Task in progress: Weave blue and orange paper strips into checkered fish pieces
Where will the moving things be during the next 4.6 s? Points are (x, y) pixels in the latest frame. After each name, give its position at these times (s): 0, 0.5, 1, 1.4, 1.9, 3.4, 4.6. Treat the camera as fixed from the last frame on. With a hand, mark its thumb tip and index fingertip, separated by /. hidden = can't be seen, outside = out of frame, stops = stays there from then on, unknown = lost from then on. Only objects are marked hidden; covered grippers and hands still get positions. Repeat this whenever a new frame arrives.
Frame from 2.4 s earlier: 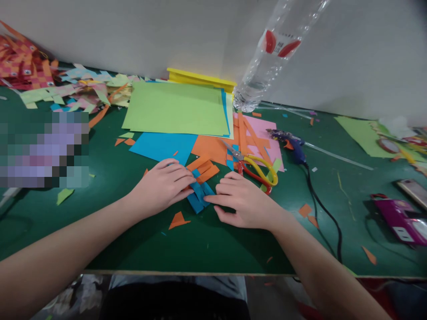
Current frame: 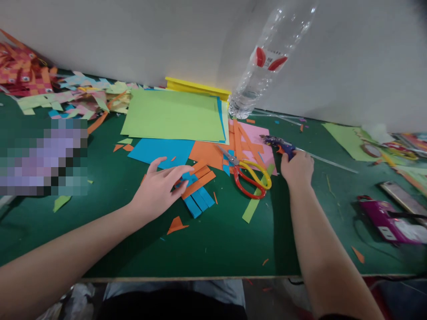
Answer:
blue hot glue gun: (282, 146) (288, 138) (238, 151) (224, 160) (220, 161) stops
right hand: (285, 155)/(288, 152) (295, 152)/(299, 146) (241, 168)/(249, 151) (233, 174)/(236, 157) (231, 175)/(233, 157) (233, 174)/(232, 159) (235, 175)/(233, 158)

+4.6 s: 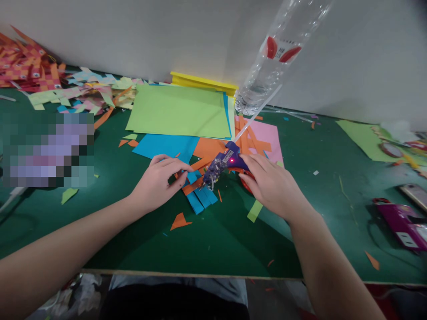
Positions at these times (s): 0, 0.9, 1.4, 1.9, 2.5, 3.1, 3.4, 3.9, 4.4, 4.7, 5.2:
blue hot glue gun: (228, 160) (227, 157) (234, 151) (262, 135) (296, 138) (287, 142) stops
red and yellow handled scissors: (246, 177) (246, 177) (246, 177) (246, 177) (246, 177) (246, 177) (246, 177) (250, 167) (253, 161) (249, 166) (238, 175)
left hand: (186, 172)/(192, 174) (187, 173)/(191, 174) (188, 173)/(192, 175) (190, 179)/(197, 172) (186, 179)/(193, 180) (188, 181)/(196, 183) (185, 177)/(192, 178) (179, 170)/(188, 164) (181, 172)/(184, 174) (181, 173)/(183, 175) (183, 175)/(187, 178)
right hand: (242, 173)/(240, 156) (239, 173)/(241, 154) (240, 170)/(247, 148) (257, 156)/(273, 136) (288, 146)/(301, 145) (286, 151)/(296, 142) (279, 152)/(281, 151) (250, 179)/(255, 171) (259, 176)/(261, 166) (255, 179)/(250, 161) (251, 181)/(242, 167)

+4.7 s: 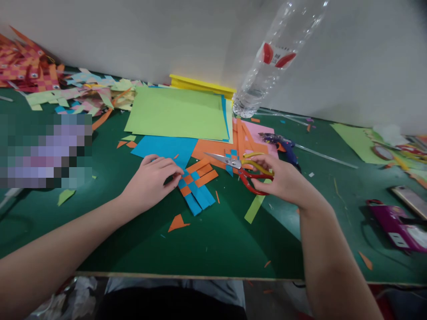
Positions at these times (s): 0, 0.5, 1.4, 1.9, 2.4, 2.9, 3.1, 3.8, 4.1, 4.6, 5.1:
red and yellow handled scissors: (245, 168) (235, 177) (235, 178) (238, 180) (233, 175) (235, 179) (237, 180) (253, 154) (255, 156) (263, 150) (280, 141)
left hand: (179, 174)/(181, 177) (181, 177)/(186, 179) (184, 182)/(188, 183) (184, 182)/(188, 183) (184, 181)/(189, 183) (184, 181)/(188, 183) (184, 182)/(188, 183) (185, 182)/(188, 171) (188, 186)/(187, 172) stops
right hand: (252, 181)/(247, 162) (248, 182)/(239, 169) (250, 180)/(238, 169) (252, 178)/(240, 171) (247, 175)/(237, 165) (253, 175)/(237, 169) (259, 176)/(239, 169) (261, 166)/(265, 152) (256, 167)/(266, 156) (259, 163)/(271, 152) (272, 155)/(284, 143)

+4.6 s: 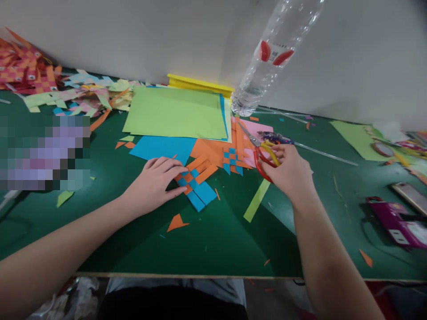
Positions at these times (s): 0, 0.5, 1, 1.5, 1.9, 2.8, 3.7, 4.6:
red and yellow handled scissors: (261, 148) (278, 138) (247, 158) (241, 172) (239, 175) (236, 177) (237, 180) (239, 180)
left hand: (186, 187)/(187, 173) (186, 187)/(187, 173) (184, 187)/(189, 174) (181, 179)/(188, 164) (183, 185)/(189, 170) stops
right hand: (258, 162)/(270, 150) (271, 153)/(283, 142) (251, 172)/(252, 154) (249, 180)/(245, 166) (248, 181)/(240, 167) (243, 183)/(237, 168) (245, 187)/(236, 173) (247, 185)/(238, 173)

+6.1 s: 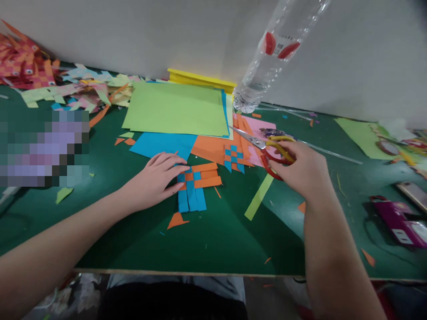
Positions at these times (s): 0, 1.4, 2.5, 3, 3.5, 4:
red and yellow handled scissors: (266, 147) (256, 166) stops
left hand: (184, 183)/(188, 173) (182, 179)/(190, 173) (187, 183)/(193, 182) (186, 184)/(191, 184) (186, 185)/(191, 183) (185, 182)/(197, 176)
right hand: (269, 159)/(269, 145) (255, 172)/(264, 166) (224, 182)/(222, 186) (226, 178)/(222, 182) (218, 194)/(208, 185) (213, 204)/(202, 187)

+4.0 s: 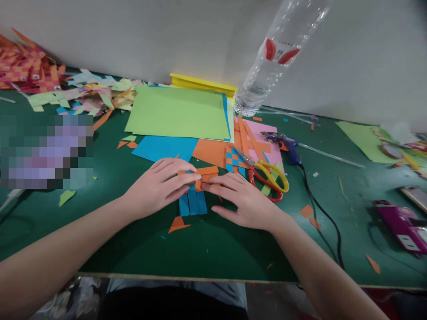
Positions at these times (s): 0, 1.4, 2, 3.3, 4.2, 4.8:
blue hot glue gun: (286, 142) (286, 142) (285, 142) (294, 142) (243, 147) (231, 156)
left hand: (187, 185)/(198, 180) (188, 187)/(191, 190) (187, 188)/(191, 191) (186, 185)/(190, 189) (183, 181)/(188, 185) (184, 181)/(188, 184)
right hand: (214, 208)/(203, 191) (265, 157)/(255, 149) (290, 157)/(288, 148) (288, 153)/(301, 150) (247, 165)/(254, 143) (240, 171)/(241, 152)

